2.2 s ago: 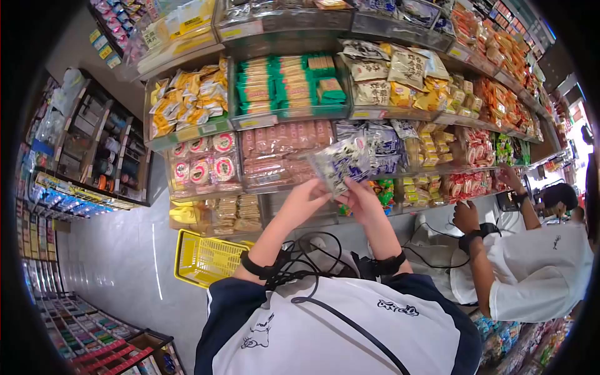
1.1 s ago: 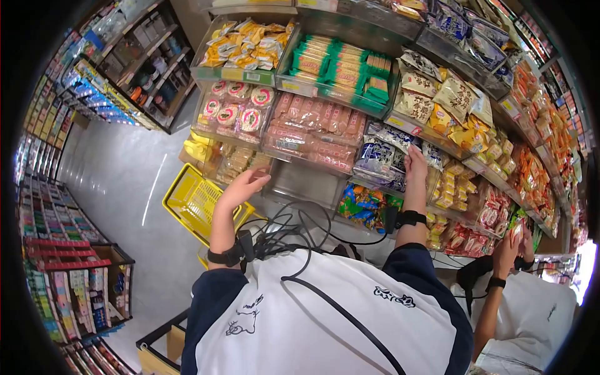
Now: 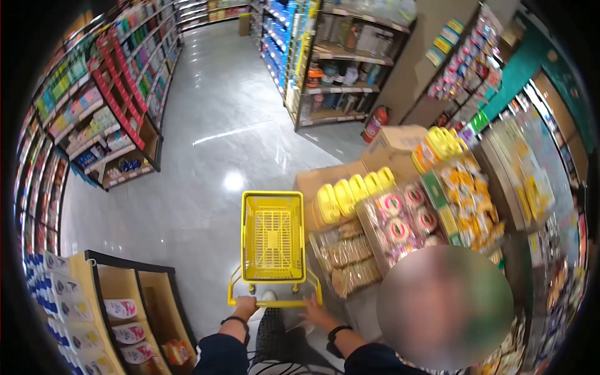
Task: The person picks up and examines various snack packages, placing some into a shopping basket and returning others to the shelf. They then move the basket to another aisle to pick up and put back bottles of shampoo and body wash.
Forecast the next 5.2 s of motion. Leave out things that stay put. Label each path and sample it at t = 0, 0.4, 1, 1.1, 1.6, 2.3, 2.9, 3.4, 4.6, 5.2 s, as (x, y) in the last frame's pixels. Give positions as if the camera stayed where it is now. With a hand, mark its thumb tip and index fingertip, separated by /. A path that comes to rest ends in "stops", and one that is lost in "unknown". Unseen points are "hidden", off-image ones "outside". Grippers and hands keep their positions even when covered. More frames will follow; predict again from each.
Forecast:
yellow shopping basket cart: (273, 238) (249, 222) (215, 167) (216, 157) (218, 101) (217, 69) (222, 51) (221, 41) (227, 28) (233, 21)
left hand: (257, 307)/(254, 304) (239, 292)/(237, 283) (217, 224)/(204, 216) (214, 213)/(200, 203) (202, 141)/(196, 133) (205, 91)/(200, 91) (212, 67)/(207, 68) (213, 50)/(212, 54) (217, 32)/(215, 34) (224, 26)/(223, 28)
right hand: (304, 313)/(307, 297) (283, 289)/(288, 282) (254, 226)/(259, 204) (249, 215)/(256, 194) (237, 139)/(244, 128) (231, 89)/(237, 86) (236, 61)/(240, 62) (227, 48)/(232, 52) (233, 36)/(236, 38) (238, 27)/(240, 27)

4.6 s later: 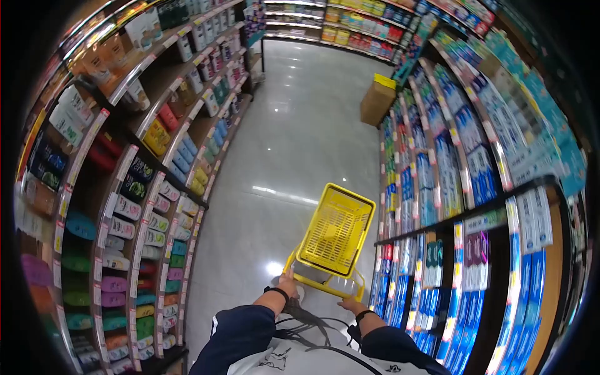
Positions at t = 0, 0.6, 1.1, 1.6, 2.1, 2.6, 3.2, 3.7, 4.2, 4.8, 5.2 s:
yellow shopping basket cart: (336, 232) (361, 170) (373, 148) (370, 150) (341, 135) (290, 113) (268, 95) (254, 78) stops
dark green shampoo bottle: hidden hidden hidden hidden (183, 10) (183, 10) (183, 10) (183, 10) (181, 6) outside (244, 26)
left hand: (297, 298)/(293, 279) (332, 222)/(328, 212) (348, 192)/(341, 181) (350, 193)/(343, 182) (314, 171)/(312, 166) (272, 147)/(268, 147) (248, 120)/(244, 123) (209, 54)/(207, 52) (189, 11)/(175, 9) (201, 3)/outside (238, 32)/(236, 24)
right hand: (335, 305)/(340, 299) (365, 229)/(369, 221) (396, 212)/(397, 211) (394, 202)/(395, 196) (365, 186)/(369, 175) (307, 151)/(310, 149) (278, 127)/(280, 125) (245, 70)/(246, 71) (182, 8)/outside outside (244, 14)/(246, 11)

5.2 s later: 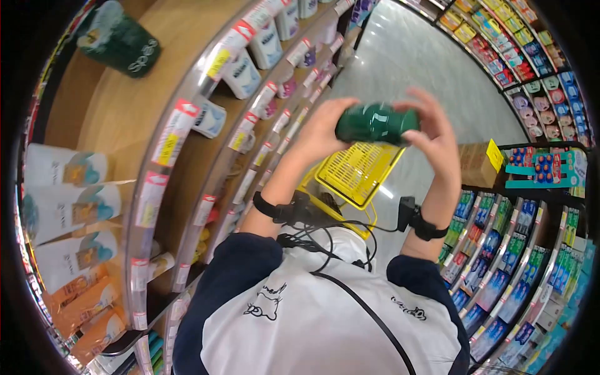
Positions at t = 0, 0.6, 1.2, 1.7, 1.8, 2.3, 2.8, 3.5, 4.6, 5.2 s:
yellow shopping basket cart: (356, 171) (356, 171) (356, 171) (371, 132) (371, 132) (373, 137) (368, 152) stops
dark green shampoo bottle: (377, 124) (360, 162) (363, 164) (347, 158) (346, 158) (349, 157) (344, 164) stops
left hand: (353, 141)/(355, 102) (348, 172)/(347, 155) (363, 182)/(361, 168) (337, 189)/(338, 179) (338, 190)/(339, 180) (339, 190)/(341, 180) (289, 184)/(289, 178) (479, 165)/(478, 162) (455, 23)/(453, 21) (423, 14)/(417, 11)
right hand: (401, 135)/(406, 96) (366, 167)/(361, 156) (369, 169)/(371, 159) (347, 162)/(349, 158) (346, 162)/(349, 158) (350, 162)/(353, 156) (429, 186)/(432, 179) (499, 209)/(497, 206) (468, 50)/(463, 47) (422, 7)/(415, 6)

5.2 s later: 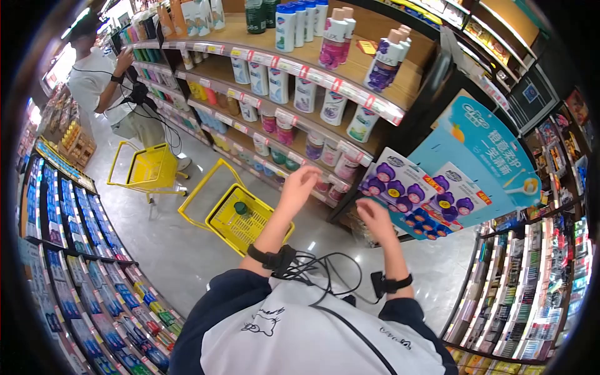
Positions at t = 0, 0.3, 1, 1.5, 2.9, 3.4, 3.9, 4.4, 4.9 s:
white body wash bottle with blue cap: (285, 28) (285, 28) (285, 22) (275, 113) (243, 206) stops
pink and white Lux bottle: (333, 40) (333, 40) (333, 40) (333, 40) (333, 40) (333, 40) (333, 40) (330, 34) (290, 158)
left hand: (316, 176)/(320, 173) (291, 128)/(294, 124) (289, 28)/(277, 17) (278, 125)/(263, 105) (252, 228)/(250, 228) (243, 187)/(241, 186) (330, 65)/(317, 50) (352, 42)/(328, 27) (288, 171)/(285, 153)
right hand: (360, 210)/(360, 203) (324, 117)/(325, 109) (273, 21)/(285, 4) (270, 108)/(268, 90) (242, 209)/(240, 200) (242, 169)/(239, 166) (344, 101)/(343, 87) (354, 75)/(365, 56) (287, 162)/(284, 153)

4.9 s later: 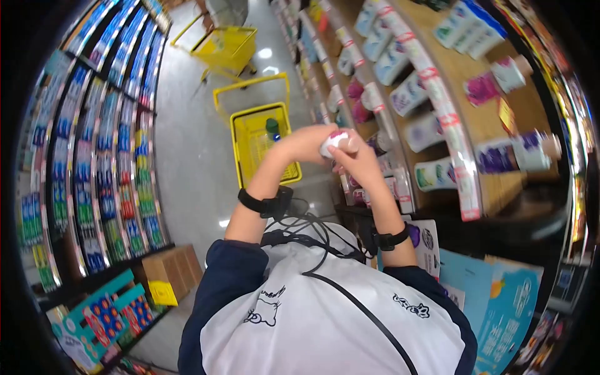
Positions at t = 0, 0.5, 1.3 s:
pink and white Lux bottle: (338, 147) (281, 151) (279, 151)
left hand: (324, 160)/(337, 138) (284, 159)/(283, 144) (260, 171)/(260, 170)
right hand: (330, 151)/(337, 136) (280, 151)/(285, 144) (278, 151)/(281, 145)

